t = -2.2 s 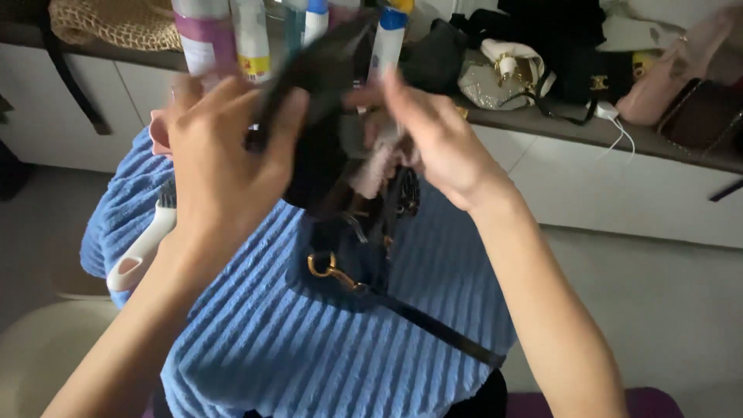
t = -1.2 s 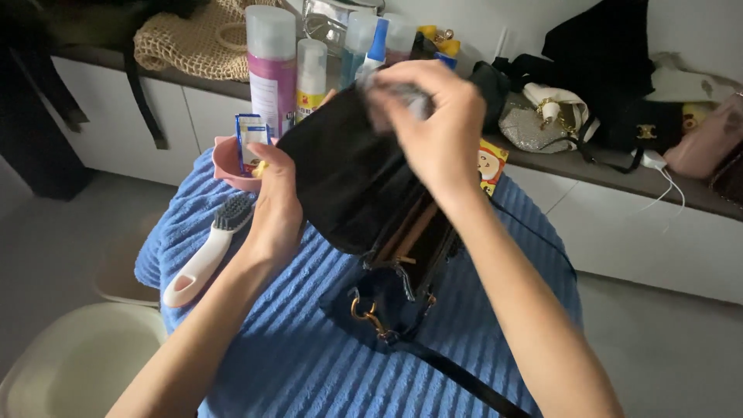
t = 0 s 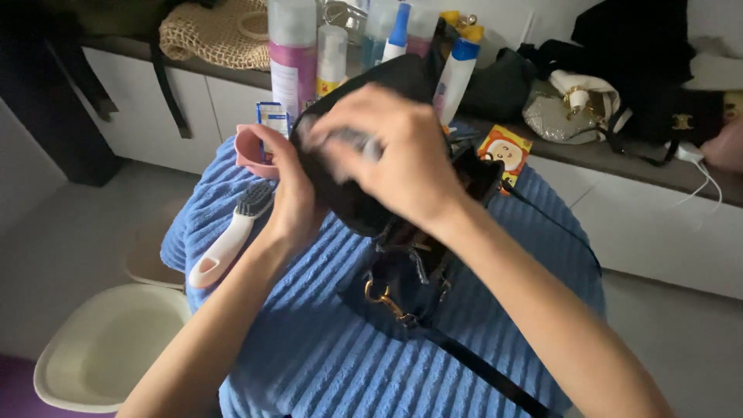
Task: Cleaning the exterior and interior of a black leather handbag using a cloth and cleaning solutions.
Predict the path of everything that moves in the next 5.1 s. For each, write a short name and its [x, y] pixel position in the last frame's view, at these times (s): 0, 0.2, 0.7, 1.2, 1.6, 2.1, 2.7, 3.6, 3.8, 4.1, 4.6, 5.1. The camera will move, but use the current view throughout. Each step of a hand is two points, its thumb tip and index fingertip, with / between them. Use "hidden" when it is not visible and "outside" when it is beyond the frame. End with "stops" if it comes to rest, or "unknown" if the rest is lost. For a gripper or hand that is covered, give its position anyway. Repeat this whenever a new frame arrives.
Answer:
black leather handbag: [412, 232] [409, 237] [404, 226] [409, 239] [406, 234] [407, 241] [398, 216] [398, 251] [405, 208] [403, 229] [398, 209] [396, 211]
small grey cleaning cloth: [348, 145] [332, 163] [344, 178] [361, 207] [365, 192] [357, 198] [400, 158] [369, 243] [433, 151] [389, 205] [435, 150] [448, 158]
left hand: [299, 140]/[299, 116] [248, 125]/[328, 106] [269, 119]/[306, 103] [280, 153]/[290, 120] [266, 122]/[289, 110] [268, 122]/[301, 105] [282, 114]/[310, 88] [276, 116]/[307, 110] [290, 116]/[307, 110] [275, 120]/[302, 109] [277, 121]/[301, 104] [255, 127]/[291, 102]
right hand: [318, 146]/[312, 131] [303, 175]/[287, 157] [343, 186]/[325, 188] [350, 222]/[338, 211] [349, 210]/[349, 209] [351, 212]/[345, 215] [389, 180]/[387, 176] [348, 243]/[342, 251] [419, 163]/[414, 166] [381, 198]/[373, 206] [413, 152]/[413, 157] [413, 170]/[422, 176]

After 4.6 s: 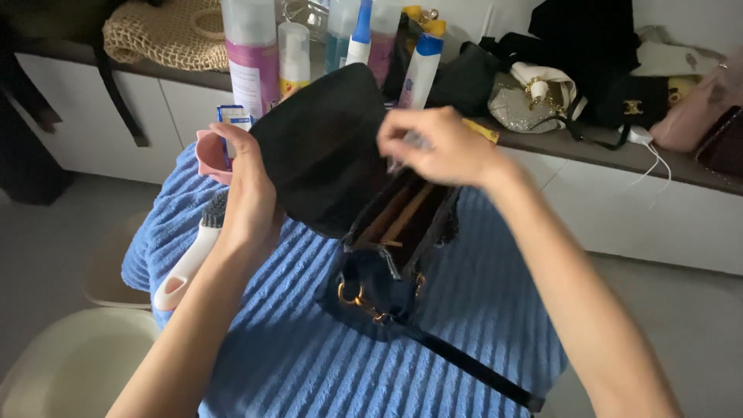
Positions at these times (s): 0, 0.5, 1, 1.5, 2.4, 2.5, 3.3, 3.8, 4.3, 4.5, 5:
black leather handbag: [374, 209] [372, 210] [369, 168] [376, 211] [374, 221] [374, 208] [376, 209] [370, 209] [376, 247] [376, 253] [371, 222]
small grey cleaning cloth: [406, 147] [419, 154] [375, 185] [434, 135] [380, 189] [411, 155] [408, 164] [417, 149] [342, 238] [336, 249] [390, 182]
left hand: [240, 126]/[266, 106] [217, 133]/[255, 104] [227, 139]/[259, 110] [233, 132]/[266, 110] [244, 124]/[299, 112] [241, 127]/[290, 111] [246, 134]/[288, 114] [250, 131]/[289, 130] [262, 134]/[278, 135] [259, 132]/[281, 139] [251, 131]/[265, 115]
right hand: [384, 150]/[385, 156] [386, 168]/[396, 174] [335, 236]/[345, 249] [430, 144]/[403, 144] [407, 169]/[367, 193] [435, 147]/[396, 162] [411, 163]/[400, 164] [431, 162]/[417, 156] [357, 237]/[333, 240] [352, 234]/[326, 257] [401, 194]/[377, 174]

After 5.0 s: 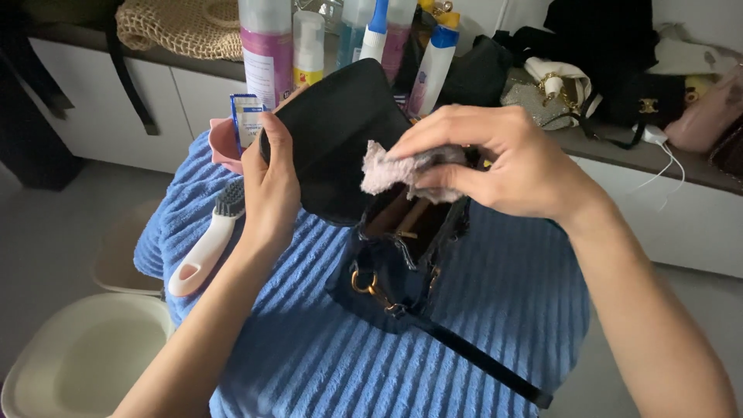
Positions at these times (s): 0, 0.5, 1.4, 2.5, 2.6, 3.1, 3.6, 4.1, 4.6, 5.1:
black leather handbag: [383, 211] [388, 199] [391, 201] [392, 202] [389, 217] [390, 201] [390, 225] [394, 228] [396, 202] [394, 159]
small grey cleaning cloth: [406, 170] [432, 109] [395, 140] [396, 105] [350, 144] [388, 80] [319, 112] [332, 197] [409, 151] [342, 243]
left hand: [268, 116]/[280, 102] [266, 116]/[265, 105] [257, 98]/[267, 104] [246, 119]/[273, 107] [230, 121]/[288, 123] [279, 115]/[293, 108] [221, 120]/[285, 148] [283, 126]/[307, 93] [276, 121]/[267, 100] [266, 102]/[276, 91]
right hand: [417, 182]/[394, 161] [435, 112]/[425, 97] [390, 157]/[382, 144] [381, 121]/[378, 106] [339, 156]/[332, 138] [368, 71]/[382, 75] [302, 117]/[307, 101] [356, 193]/[324, 212] [405, 167]/[395, 164] [335, 240]/[330, 259]

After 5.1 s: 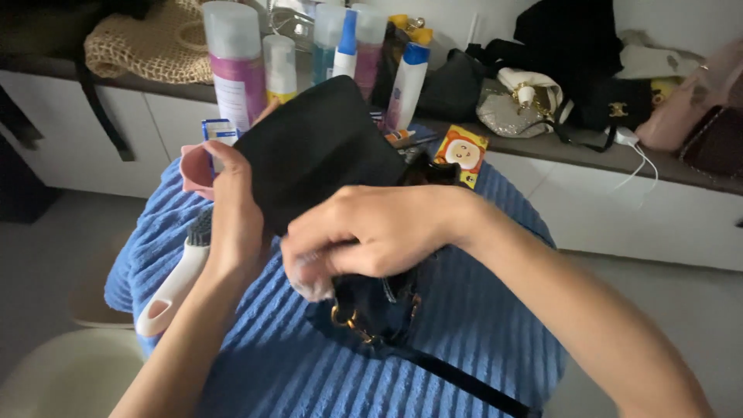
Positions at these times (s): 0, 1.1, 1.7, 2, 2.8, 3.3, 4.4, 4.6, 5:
black leather handbag: [366, 180] [389, 226] [365, 230] [369, 234] [476, 250] [458, 263] [455, 252] [450, 256] [445, 261]
small grey cleaning cloth: [311, 273] [449, 145] [451, 176] [468, 233] [485, 160] [424, 207] [344, 280] [321, 243] [348, 290]
left hand: [226, 133]/[242, 118] [347, 234]/[351, 234] [308, 314]/[319, 217] [258, 193]/[248, 163] [360, 309]/[353, 296] [372, 336]/[385, 301] [370, 367]/[356, 326] [365, 365]/[352, 324] [358, 345]/[356, 335]
right hand: [304, 270]/[300, 290] [422, 153]/[437, 136] [449, 157]/[440, 163] [429, 185]/[461, 211] [485, 175]/[515, 163] [438, 215]/[451, 210] [363, 268]/[342, 271] [346, 232]/[339, 247] [363, 330]/[336, 283]

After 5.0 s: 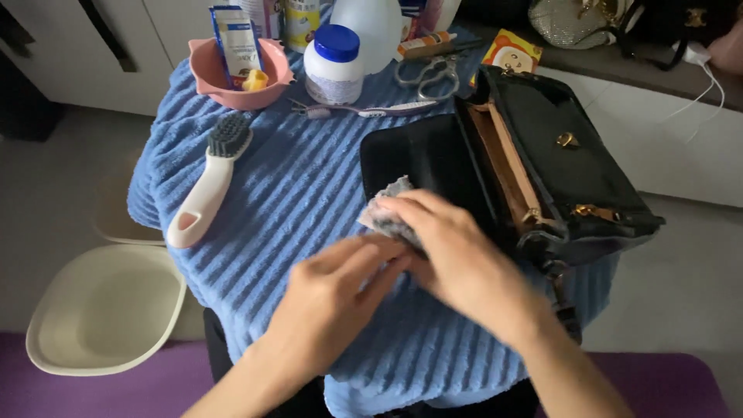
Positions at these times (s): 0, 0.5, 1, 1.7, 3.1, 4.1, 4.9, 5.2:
black leather handbag: [517, 176] [539, 172] [527, 159] [529, 165] stops
small grey cleaning cloth: [389, 211] [386, 220] [405, 238] [418, 247] [398, 183] [398, 182] [415, 166] [438, 238]
left hand: [407, 267]/[404, 258] [379, 249]/[377, 232] [411, 272]/[417, 260] [396, 254]/[420, 250] [387, 193]/[404, 191] [394, 201]/[405, 195] [416, 180]/[419, 180] [435, 246]/[446, 241]
right hand: [405, 253]/[375, 203] [414, 293]/[426, 236] [437, 281]/[436, 262] [436, 287]/[433, 264] [432, 289]/[433, 263] [433, 288]/[434, 263] [432, 286]/[432, 263] [436, 286]/[436, 270]

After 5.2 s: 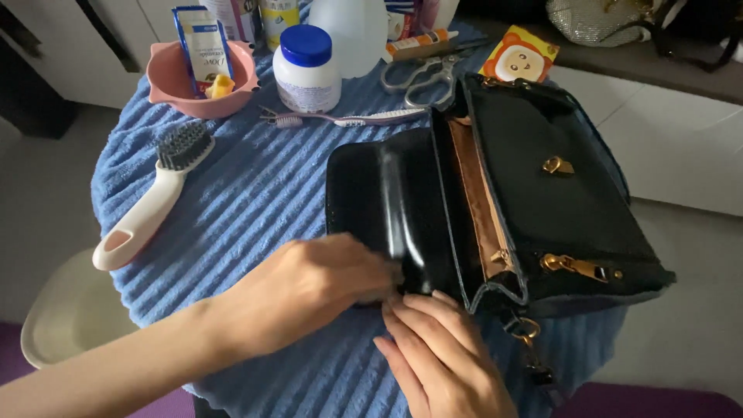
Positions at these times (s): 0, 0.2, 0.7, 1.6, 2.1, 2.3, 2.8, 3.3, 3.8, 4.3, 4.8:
small grey cleaning cloth: [385, 281] [383, 189] [385, 178] [401, 261] [389, 149] [389, 149] [393, 218] [380, 227] [396, 298] [416, 193] [417, 196]
left hand: [379, 291]/[395, 284] [382, 203]/[396, 206] [379, 183]/[389, 190] [369, 264]/[391, 273] [384, 158]/[404, 152] [374, 159]/[398, 156] [379, 222]/[404, 229] [372, 226]/[400, 234] [382, 291]/[417, 298] [420, 201]/[439, 186] [419, 217]/[437, 208]
right hand: [378, 338]/[383, 318] [378, 337]/[379, 309] [371, 342]/[374, 312] [375, 336]/[377, 308] [374, 341]/[378, 309] [374, 343]/[377, 311] [373, 341]/[378, 311] [396, 358]/[389, 353] [446, 315]/[442, 309] [432, 303]/[437, 305] [427, 304]/[433, 355]

